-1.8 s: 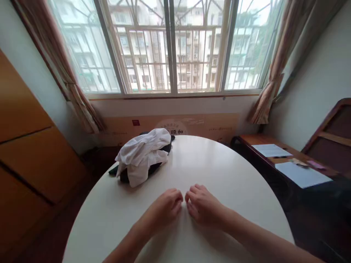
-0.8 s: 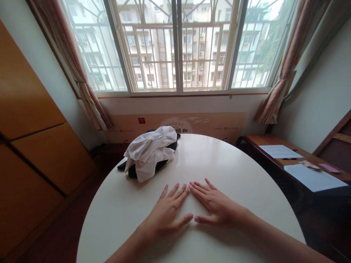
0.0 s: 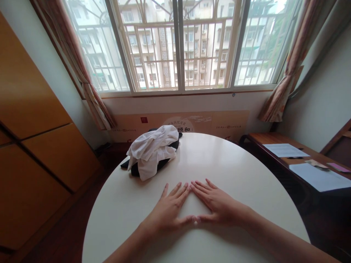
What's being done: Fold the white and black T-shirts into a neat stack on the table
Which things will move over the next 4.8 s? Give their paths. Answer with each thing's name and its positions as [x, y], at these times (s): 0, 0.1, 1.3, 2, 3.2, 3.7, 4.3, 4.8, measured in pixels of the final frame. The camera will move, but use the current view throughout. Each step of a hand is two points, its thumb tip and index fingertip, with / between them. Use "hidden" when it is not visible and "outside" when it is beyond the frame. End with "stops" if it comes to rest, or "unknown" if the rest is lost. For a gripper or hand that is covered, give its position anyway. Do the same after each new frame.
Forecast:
white T-shirt: [152, 148] [152, 148] [152, 148] [152, 148] [152, 148] [152, 148] [152, 148] [161, 144]
right hand: [195, 224]/[188, 187] [195, 224]/[189, 187] [196, 224]/[188, 187] [196, 224]/[188, 188] [194, 221]/[187, 187] [196, 220]/[187, 188] [197, 202]/[209, 208] [203, 181]/[212, 188]

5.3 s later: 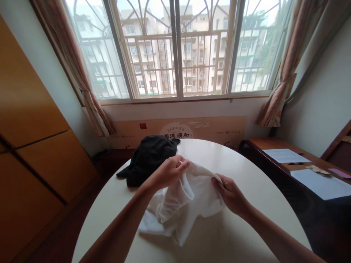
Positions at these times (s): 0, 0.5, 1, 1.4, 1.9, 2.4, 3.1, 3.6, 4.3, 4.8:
white T-shirt: [184, 201] [188, 196] [182, 199] [193, 191] [189, 179] [182, 177] [179, 174] [182, 177] [183, 181] [187, 180]
left hand: [191, 165]/[185, 175] [177, 165]/[173, 175] [172, 160]/[170, 170] [167, 152]/[158, 163] [155, 145]/[153, 150] [150, 147]/[148, 149] [178, 169]/[179, 168] [175, 172]/[169, 173] [171, 161]/[173, 159] [166, 154]/[169, 144]
right hand: [212, 178]/[212, 190] [219, 169]/[220, 169] [207, 185]/[208, 190] unknown

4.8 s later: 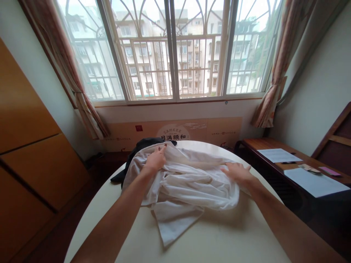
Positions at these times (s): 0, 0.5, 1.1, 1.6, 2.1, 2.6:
white T-shirt: [184, 183] [181, 184] [182, 185] [177, 181] [182, 191] [184, 194]
left hand: [162, 157]/[165, 146] [165, 153]/[165, 150] [168, 154]/[169, 147] [208, 225]/[201, 214] outside [213, 230]/[221, 229]

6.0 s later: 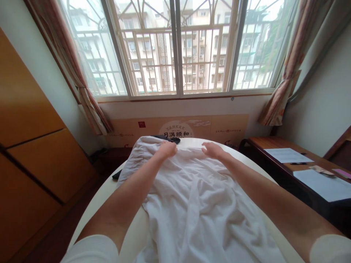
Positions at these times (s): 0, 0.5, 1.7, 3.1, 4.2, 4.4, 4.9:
left hand: [176, 149]/[175, 150] [175, 145]/[174, 144] [172, 151]/[172, 145] [145, 142]/[140, 143] [157, 203]/[155, 202] unknown

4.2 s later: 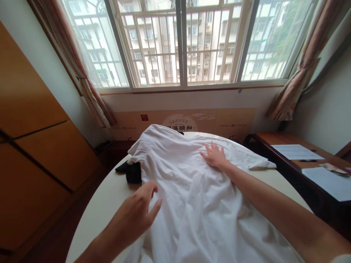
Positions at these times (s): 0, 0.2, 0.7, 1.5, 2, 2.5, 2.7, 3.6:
white T-shirt: [197, 194] [198, 195] [194, 193] [189, 191] [191, 192] [192, 191] [194, 191] [194, 194]

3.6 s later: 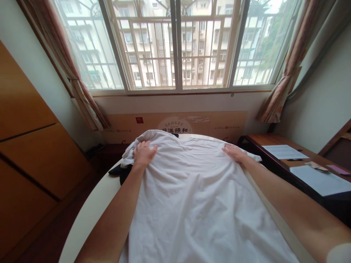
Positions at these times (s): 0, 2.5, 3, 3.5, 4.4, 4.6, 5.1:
right hand: [222, 147]/[225, 146] [214, 173]/[210, 166] unknown

